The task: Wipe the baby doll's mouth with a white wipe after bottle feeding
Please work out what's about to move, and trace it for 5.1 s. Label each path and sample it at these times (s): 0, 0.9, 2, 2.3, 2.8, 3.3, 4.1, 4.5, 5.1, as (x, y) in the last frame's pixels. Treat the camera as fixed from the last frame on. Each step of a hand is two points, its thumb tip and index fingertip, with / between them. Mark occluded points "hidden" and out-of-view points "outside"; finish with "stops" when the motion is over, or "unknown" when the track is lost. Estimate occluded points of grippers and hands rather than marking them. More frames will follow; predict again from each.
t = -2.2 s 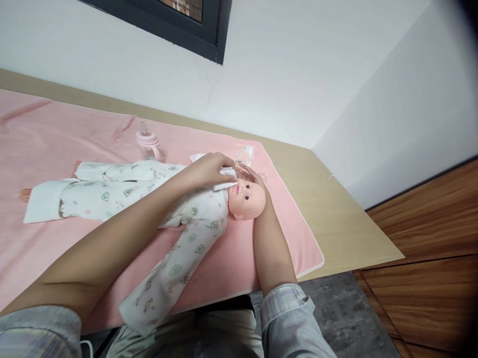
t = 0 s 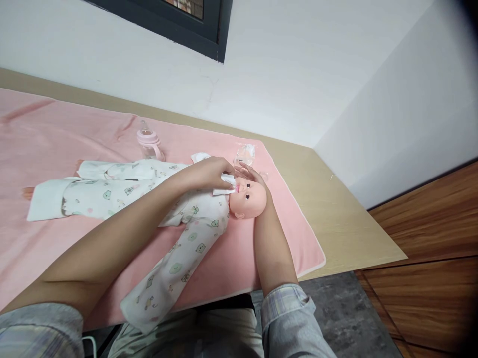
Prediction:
white wipe: (226, 185) (230, 178) (233, 179) (233, 179) (232, 180) (219, 161) (214, 153) (246, 144) (242, 153)
left hand: (230, 186)/(226, 188) (233, 180)/(232, 180) (236, 180)/(236, 179) (237, 181)/(236, 181) (237, 181)/(238, 179) (218, 154)/(228, 149) (217, 149)/(217, 144) (211, 144)/(209, 139) (200, 135)/(199, 132)

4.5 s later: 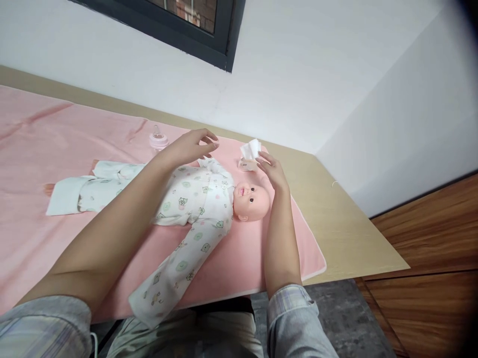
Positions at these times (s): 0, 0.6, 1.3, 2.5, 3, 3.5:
baby bottle with pink handles: (159, 142) (159, 142) (159, 142) (160, 142) (199, 134) (227, 152)
clear bottle cap: hidden hidden (269, 177) (264, 178) (283, 160) (249, 135)
left hand: (219, 149)/(217, 144) (210, 140)/(209, 137) (171, 130)/(155, 118) (169, 149)/(161, 130) (204, 144)/(199, 116) (229, 162)/(239, 146)
right hand: (257, 160)/(256, 153) (255, 165)/(254, 158) (276, 167)/(276, 163) (258, 175)/(266, 171) (274, 159)/(283, 156) (236, 142)/(248, 120)

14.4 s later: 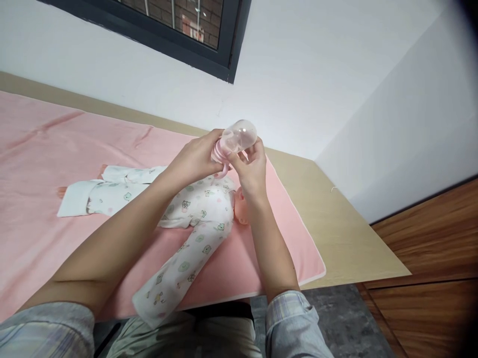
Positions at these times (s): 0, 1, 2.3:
baby bottle with pink handles: (223, 153) (175, 149) (169, 154)
clear bottle cap: (243, 134) (270, 185) (267, 185)
left hand: (223, 164)/(231, 142) (190, 149)/(175, 142) (185, 157)/(160, 141)
right hand: (227, 146)/(240, 129) (266, 188)/(274, 182) (265, 187)/(277, 179)

